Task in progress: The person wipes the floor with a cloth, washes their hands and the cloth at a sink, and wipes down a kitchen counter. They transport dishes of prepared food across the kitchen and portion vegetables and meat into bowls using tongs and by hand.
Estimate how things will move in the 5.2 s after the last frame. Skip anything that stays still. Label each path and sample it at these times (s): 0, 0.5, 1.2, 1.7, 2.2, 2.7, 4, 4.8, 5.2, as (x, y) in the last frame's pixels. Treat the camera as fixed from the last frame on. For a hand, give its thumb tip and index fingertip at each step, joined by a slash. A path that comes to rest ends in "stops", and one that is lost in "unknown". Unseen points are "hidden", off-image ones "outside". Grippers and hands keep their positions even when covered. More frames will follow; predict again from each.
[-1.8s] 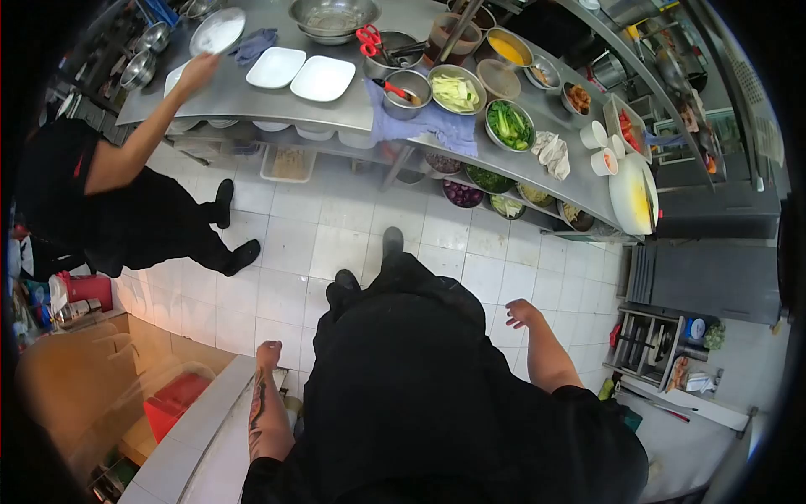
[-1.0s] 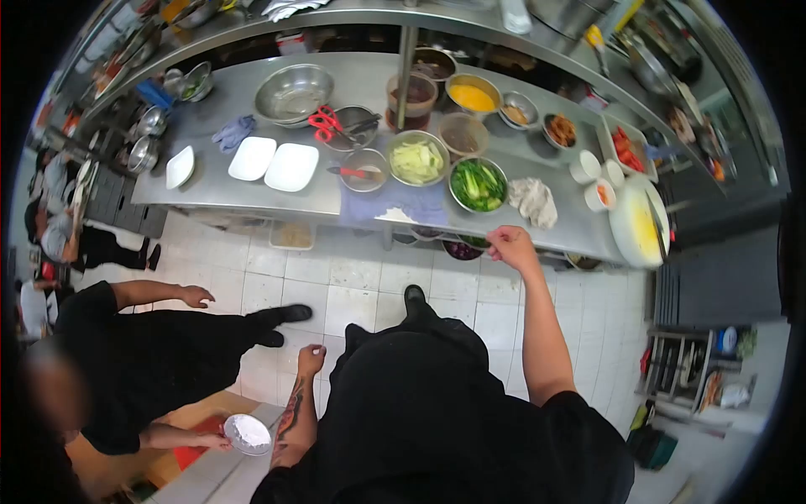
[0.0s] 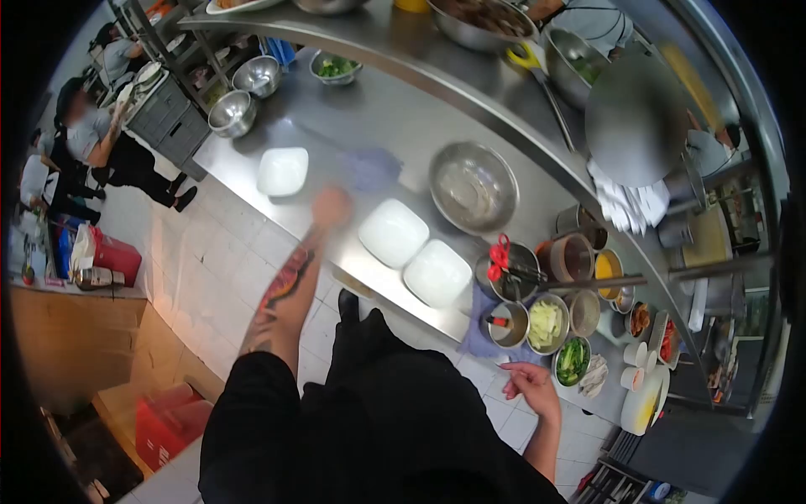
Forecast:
steel strainer bowl: (335, 68) (335, 68) (327, 85) (320, 99) stops
metal tongs with black grips: hidden hidden hidden hidden (513, 301) (272, 150) (288, 141) (283, 163) (281, 165)
broccoli florets: (334, 67) (334, 67) (327, 87) (321, 104) (321, 108) (309, 103) stops
left hand: (349, 193)/(344, 188) (265, 174)/(261, 164) (324, 76)/(325, 74) (296, 113)/(296, 116) (299, 106)/(298, 105) (265, 140)/(270, 140) (263, 154)/(268, 153) (248, 156)/(255, 155) (246, 156)/(253, 157)
right hand: (513, 372)/(504, 367) (365, 259)/(363, 256) (430, 307)/(431, 305) (530, 268)/(531, 271) (516, 317)/(515, 322) (276, 162)/(277, 164) (288, 147)/(295, 142) (285, 171)/(289, 172) (281, 174)/(288, 170)

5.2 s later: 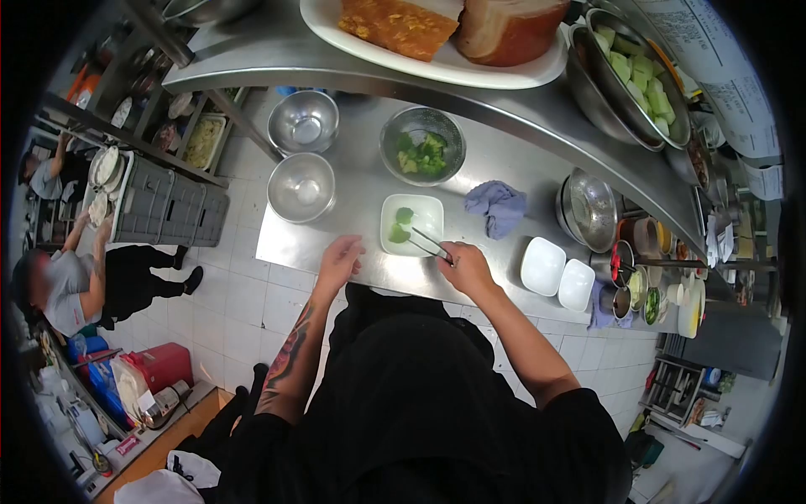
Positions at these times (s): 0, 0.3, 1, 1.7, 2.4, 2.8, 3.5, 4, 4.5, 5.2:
metal tongs with black grips: (431, 246) (425, 244) (431, 171) (419, 227) (436, 157) (437, 244) (461, 161) (468, 196) (461, 160) (460, 176)
left hand: (358, 241)/(360, 236) (351, 248)/(353, 242) (355, 242)/(358, 237) (348, 245)/(351, 240) (347, 249)/(351, 243) (353, 245)/(357, 242) (343, 253)/(347, 248) (353, 245)/(357, 239) (347, 253)/(350, 249) (353, 253)/(356, 249)
right hand: (441, 258)/(443, 250) (440, 253)/(441, 248) (438, 181)/(443, 172) (438, 229)/(428, 219) (445, 169)/(447, 163) (449, 254)/(450, 244) (480, 180)/(480, 174) (471, 204)/(472, 192) (474, 174)/(471, 172) (469, 184)/(474, 178)

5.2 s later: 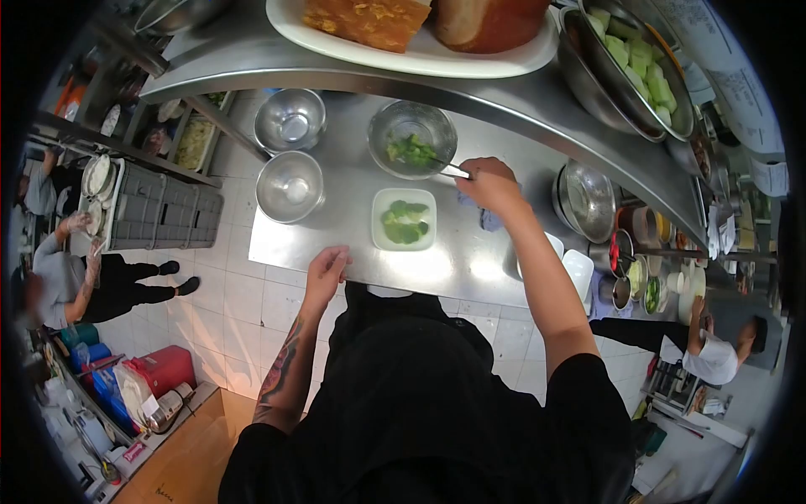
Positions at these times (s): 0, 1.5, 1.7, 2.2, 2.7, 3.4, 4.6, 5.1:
metal tongs with black grips: (451, 169) (433, 150) (441, 199) (433, 188) (424, 177) (447, 188) (436, 238) (436, 243)
right hand: (460, 177)/(466, 170) (444, 160)/(445, 148) (456, 210)/(456, 204) (445, 201)/(445, 195) (439, 180)/(441, 171) (458, 201)/(458, 189) (438, 248)/(444, 244) (440, 251)/(436, 247)

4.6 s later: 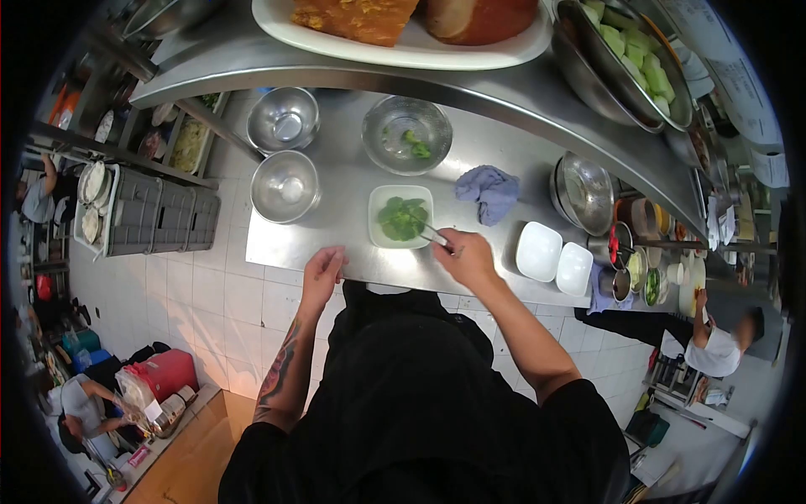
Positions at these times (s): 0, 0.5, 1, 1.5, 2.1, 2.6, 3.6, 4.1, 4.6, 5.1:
white square dish: (401, 217) (401, 217) (401, 217) (401, 217) (401, 217) (401, 217) (451, 121) hidden hidden hidden
metal tongs with black grips: (433, 234) (434, 239) (437, 158) (438, 239) (427, 150) (467, 224) (617, 263) (515, 338) (521, 270) (497, 344)
broccoli florets: (402, 218) (402, 218) (402, 218) (402, 218) (402, 218) (401, 218) (454, 120) hidden hidden hidden
left hand: (339, 251)/(344, 246) (340, 254)/(345, 248) (347, 244)/(351, 238) (340, 249)/(344, 245) (333, 253)/(337, 247) (380, 238)/(373, 225) (422, 114)/(422, 109) (359, 58)/(361, 62) (360, 89)/(366, 102) (341, 72)/(349, 71)
right hand: (435, 244)/(441, 240) (437, 247)/(434, 243) (445, 163)/(451, 163) (452, 247)/(450, 233) (440, 158)/(443, 153) (481, 237)/(481, 223) (596, 274)/(596, 270) (500, 352)/(502, 352) (493, 294)/(507, 285) (467, 360)/(479, 351)

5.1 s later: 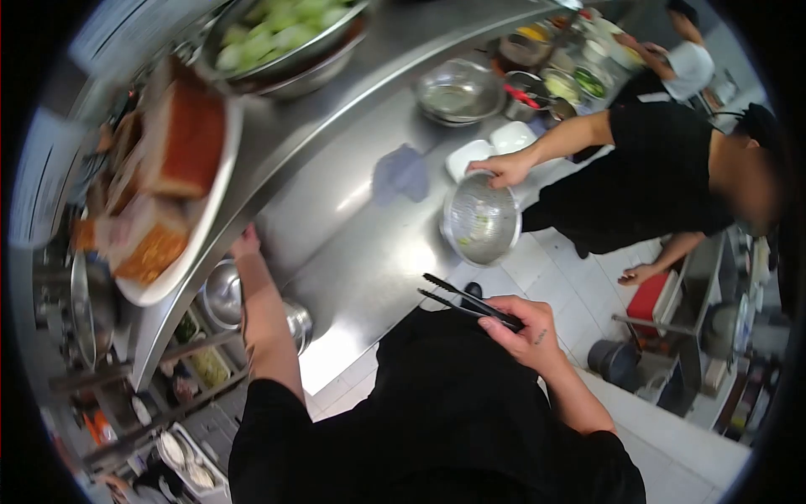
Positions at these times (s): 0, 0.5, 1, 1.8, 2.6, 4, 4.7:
metal tongs with black grips: (469, 302) (587, 102) (541, 77) (530, 88) hidden hidden hidden
small steel bowl: hidden (299, 226) (404, 230) (376, 270) (415, 255) (277, 329) (277, 329)
crumpled blue cloth: (401, 175) (401, 175) (401, 175) (416, 225) (502, 276) (399, 129) (383, 224)
left hand: (230, 221)/(234, 213) (309, 245)/(314, 239) (409, 250)/(409, 247) (357, 286)/(366, 297) (389, 270)/(387, 280) (355, 382)/(374, 381) (404, 356)/(418, 358)
right hand: (485, 320)/(488, 303) (580, 118)/(584, 114) (540, 68)/(542, 64) (409, 222)/(406, 218) (489, 281)/(488, 271) (386, 133)/(391, 122) (395, 219)/(384, 219)

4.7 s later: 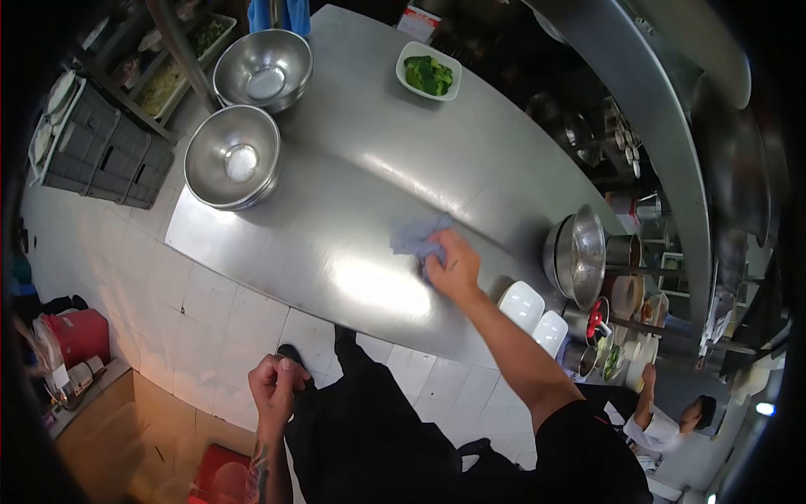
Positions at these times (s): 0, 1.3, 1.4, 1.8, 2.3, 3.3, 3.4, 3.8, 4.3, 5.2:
crumpled blue cloth: (421, 239) (389, 248) (254, 288) (464, 169) (242, 304) (365, 237) stops
left hand: (285, 355)/(292, 372) (162, 437)/(177, 449) (192, 421)/(204, 432) (141, 364)/(157, 382) (125, 324)/(135, 345) (270, 360)/(271, 318) (267, 323)/(265, 282) (276, 309)/(267, 280) (215, 343)/(216, 327) (209, 324)/(208, 314)
right hand: (436, 254)/(430, 240) (381, 246)/(379, 248) (276, 291)/(267, 279) (472, 158)/(474, 154) (240, 305)/(247, 296) (359, 483)/(351, 484) (362, 477)/(358, 480) (417, 423)/(414, 423) (373, 437)/(367, 436) (395, 431)/(396, 419)

